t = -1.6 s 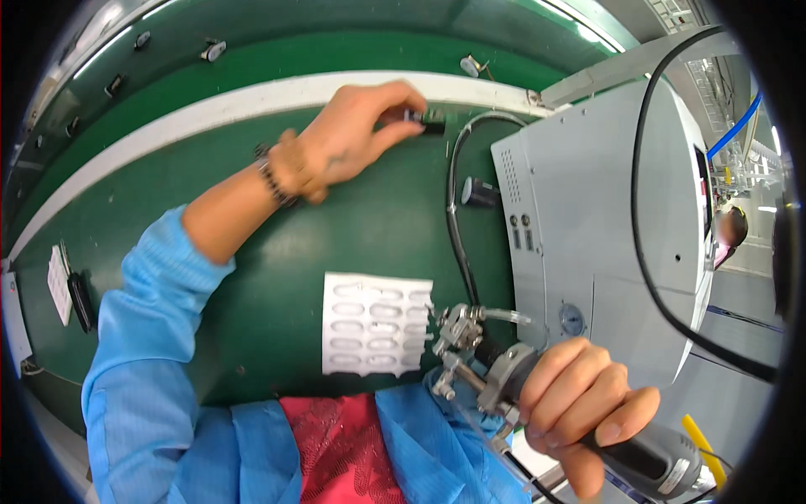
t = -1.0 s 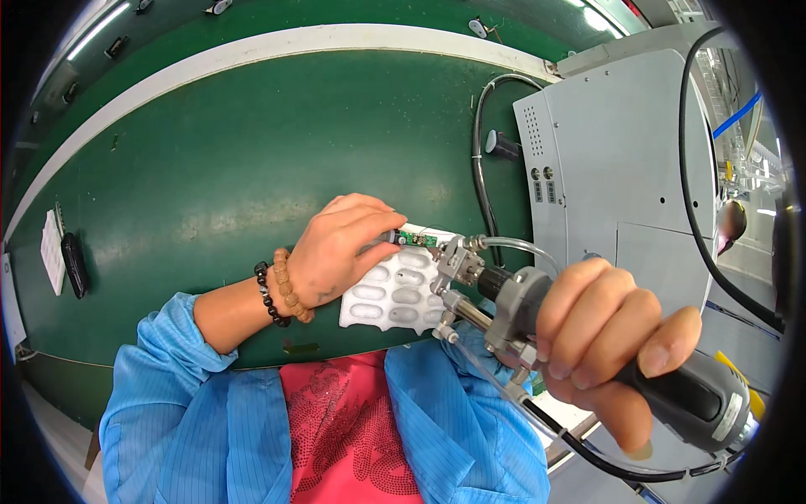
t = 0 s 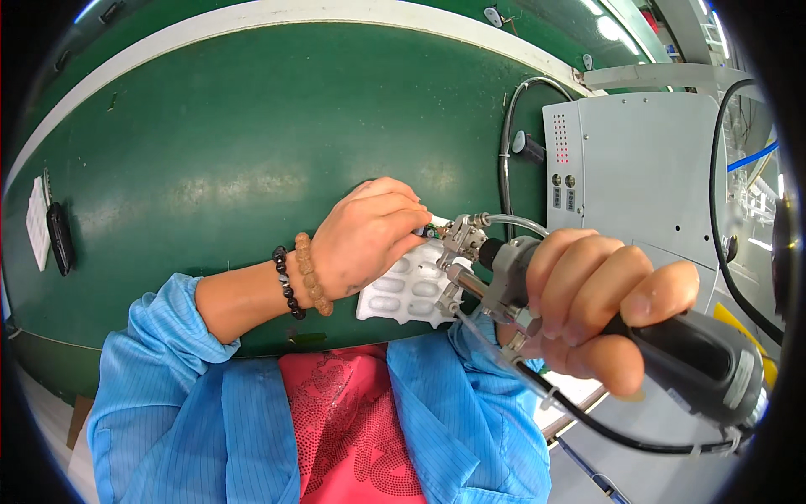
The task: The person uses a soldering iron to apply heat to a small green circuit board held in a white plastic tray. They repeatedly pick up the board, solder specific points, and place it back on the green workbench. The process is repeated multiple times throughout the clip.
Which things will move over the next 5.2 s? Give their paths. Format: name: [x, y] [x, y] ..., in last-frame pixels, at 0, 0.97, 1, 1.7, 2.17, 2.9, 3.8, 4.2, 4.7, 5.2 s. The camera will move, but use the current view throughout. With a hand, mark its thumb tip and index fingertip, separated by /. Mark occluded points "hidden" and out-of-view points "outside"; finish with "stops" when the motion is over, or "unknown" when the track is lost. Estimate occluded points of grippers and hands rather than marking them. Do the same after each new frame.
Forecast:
grey electric screwdriver with metal feeder head: [592, 302] [630, 359] [633, 353] [633, 376] [622, 388] [593, 337] [623, 398] [627, 398] [635, 367] [639, 357]
small green circuit board in black housing: [429, 231] outside stops
small green circuit board in black housing: [494, 16] [461, 11] [458, 8] [443, 144] [431, 226] [427, 230] [436, 232] [408, 72] outside outside
small green circuit board in black housing: [588, 62] [588, 62] [588, 62] [588, 62] [588, 62] [588, 62] [588, 62] [588, 62] [588, 62] [536, 24]
left hand: [417, 246]/[430, 220] [462, 15]/outside [460, 14]/outside [442, 158]/[462, 121] [413, 244]/[433, 227] [408, 240]/[423, 215] [416, 242]/[425, 218] [392, 84]/[389, 60] [510, 21]/[523, 3] [518, 29]/[522, 17]
right hand: [611, 432]/[645, 325] [626, 447]/[654, 380] [628, 449]/[657, 381] [617, 455]/[652, 393] [619, 469]/[659, 407] [605, 444]/[645, 348] [617, 477]/[653, 414] [614, 460]/[638, 404] [624, 448]/[649, 393] [631, 438]/[651, 384]

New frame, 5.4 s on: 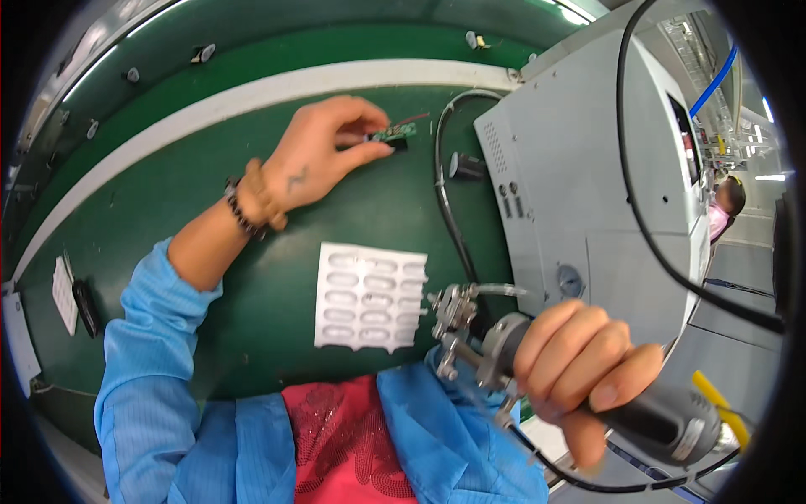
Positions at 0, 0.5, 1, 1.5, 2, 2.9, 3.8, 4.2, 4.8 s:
grey electric screwdriver with metal feeder head: [573, 375] [546, 400] [482, 343] [434, 321] [396, 292] [568, 383] [564, 360] [527, 384] [459, 333]
small green circuit board in black housing: [392, 136] [368, 280] [360, 272] [348, 270] [338, 270] hidden [129, 80] stops
small green circuit board in black housing: [475, 40] [475, 40] [475, 40] [475, 40] [475, 40] [475, 40] [391, 205] [374, 270] [373, 273]
left hand: [381, 150]/[384, 123] [360, 278]/[365, 259] [369, 284]/[369, 259] [365, 286]/[367, 261] [364, 291]/[364, 265] [289, 51]/[281, 31] [368, 215]/[379, 189] [354, 282]/[361, 259] [360, 284]/[367, 262]
right hand: [575, 473]/[598, 398] [561, 497]/[592, 415] [508, 481]/[526, 369] [461, 467]/[469, 339] [406, 425]/[436, 290] [558, 466]/[583, 392] [571, 458]/[598, 373] [552, 493]/[582, 402] [486, 474]/[500, 365]

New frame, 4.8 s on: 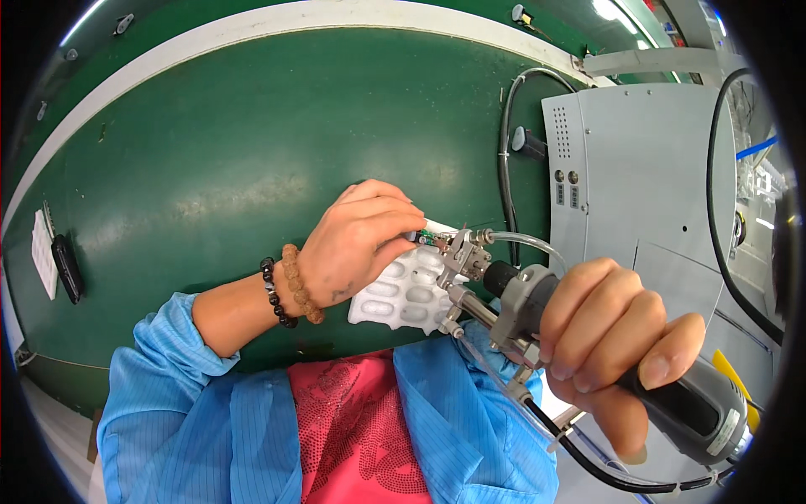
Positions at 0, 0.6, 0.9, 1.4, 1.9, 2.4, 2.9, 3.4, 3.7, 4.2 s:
grey electric screwdriver with metal feeder head: [602, 338] [592, 336] [642, 396] [656, 403] [664, 375] [659, 373] [649, 392] [617, 349] [607, 333] [617, 341]
small green circuit board in black housing: [426, 238] [420, 240] [429, 239] [342, 26] outside stops
small green circuit board in black housing: [521, 15] [521, 15] [521, 15] [521, 15] [521, 15] [543, 58] [463, 263] [431, 239] [424, 235] [421, 241]
left hand: [407, 249]/[422, 225] [407, 255]/[421, 229] [406, 247]/[418, 222] [335, 43]/[327, 20] [464, 10]/outside [453, 61]/[466, 46] [411, 246]/[428, 226] [411, 249]/[422, 222] stops
right hand: [611, 471]/[655, 374] [586, 467]/[635, 350] [641, 477]/[677, 412] [633, 448]/[663, 391] [646, 438]/[665, 381] [636, 436]/[664, 378] [632, 471]/[671, 400] [608, 472]/[656, 376] [603, 462]/[650, 355] [574, 421]/[618, 324]

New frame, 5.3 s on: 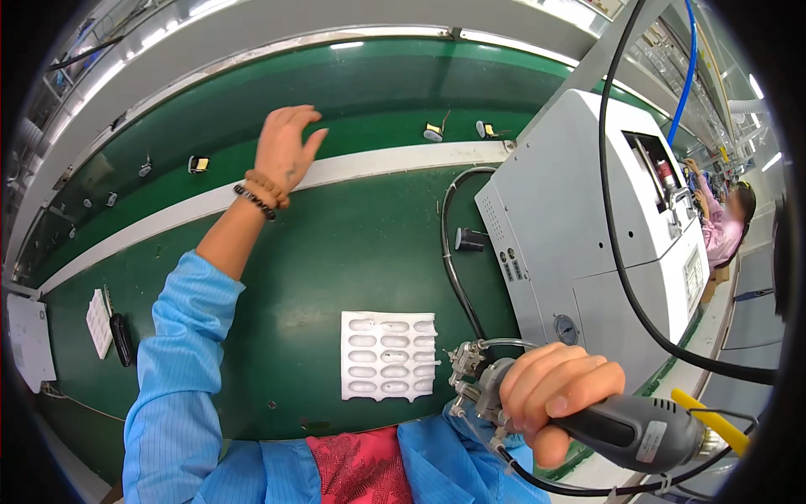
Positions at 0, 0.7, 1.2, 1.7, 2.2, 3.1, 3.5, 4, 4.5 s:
grey electric screwdriver with metal feeder head: [558, 403] [549, 375] [521, 407] [474, 386] [407, 352] [469, 390] [524, 399] [535, 379] [540, 384]
small green circuit board in black housing: [433, 132] [417, 131] [382, 318] [382, 325] [372, 323] [376, 324] [336, 245] [279, 115] [279, 115]
small green circuit board in black housing: [485, 129] [485, 129] [485, 129] [485, 129] [485, 129] [485, 129] [485, 129] [398, 135] [409, 159]
left hand: [320, 134]/[316, 118] [415, 139]/[425, 133] [369, 325]/[375, 307] [378, 336]/[378, 316] [377, 337]/[377, 315] [383, 338]/[381, 315] [333, 254]/[329, 236] [393, 147]/[397, 128] [396, 168]/[399, 149]
right hand: [531, 469]/[557, 407] [532, 442]/[559, 392] [520, 491]/[553, 416] [489, 490]/[503, 396] [415, 455]/[423, 356] [495, 489]/[516, 407] [544, 484]/[572, 411] [525, 464]/[553, 396] [534, 455]/[560, 401]

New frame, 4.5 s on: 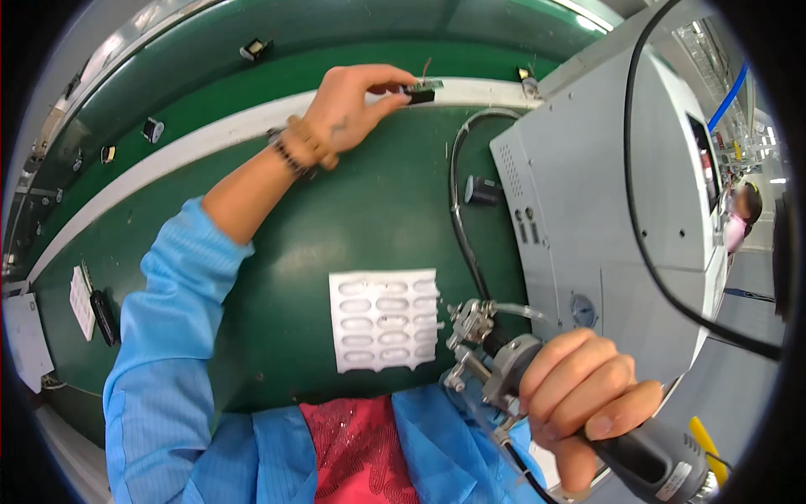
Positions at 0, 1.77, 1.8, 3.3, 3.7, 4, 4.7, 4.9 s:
grey electric screwdriver with metal feeder head: [573, 401] [444, 374] [481, 399] [584, 386] [565, 420] [552, 415] [467, 377] [456, 373]
small green circuit board in black housing: [419, 92] [363, 289] [369, 291] [144, 111] stops
small green circuit board in black housing: [526, 78] [526, 78] [526, 78] [447, 82] [384, 248] [392, 276] [404, 289] [402, 291]
left hand: [397, 102]/[402, 81] [371, 301]/[373, 261] [371, 301]/[373, 262] [455, 82]/[463, 75] [359, 267]/[369, 238] [365, 298]/[373, 272] [374, 307]/[378, 284] [375, 308]/[379, 285]
right hand: [558, 482]/[591, 420] outside/[499, 403] outside/[535, 424] [565, 485]/[597, 406] [539, 503]/[584, 425] outside/[588, 426] outside/[515, 412] [495, 502]/[499, 403]

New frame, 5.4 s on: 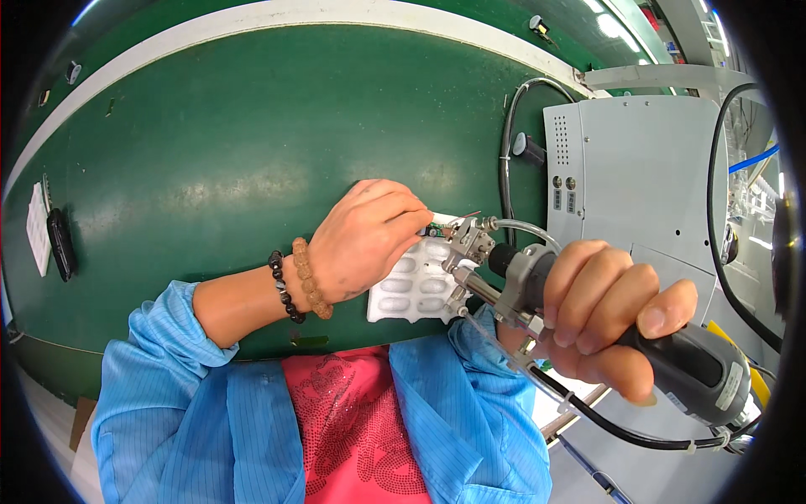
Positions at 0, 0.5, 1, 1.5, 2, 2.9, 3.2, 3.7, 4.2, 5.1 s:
grey electric screwdriver with metal feeder head: [600, 310] [596, 299] [634, 370] [638, 349] [649, 339] [637, 346] [617, 323] [604, 315] [619, 342] [634, 356]
small green circuit board in black housing: [436, 231] [431, 230] [458, 193] outside stops
small green circuit board in black housing: [538, 25] [538, 25] [538, 25] [538, 25] [600, 26] [461, 240] [447, 235] [440, 231] [449, 235] outside
left hand: [414, 243]/[429, 220] [414, 245]/[428, 222] [415, 199]/[426, 169] [467, 2]/outside [511, 24]/[512, 13] [416, 237]/[427, 216] [418, 240]/[429, 218] [419, 242]/[429, 218] [422, 242]/[432, 219] [514, 24]/[528, 11]
right hand: [630, 421]/[651, 329] [623, 415]/[650, 318] [641, 436]/[660, 381] [631, 419]/[647, 366] [645, 412]/[659, 359] [627, 429]/[664, 348] [614, 422]/[649, 334] [609, 406]/[637, 322] [632, 433]/[664, 355] [626, 427]/[645, 371]

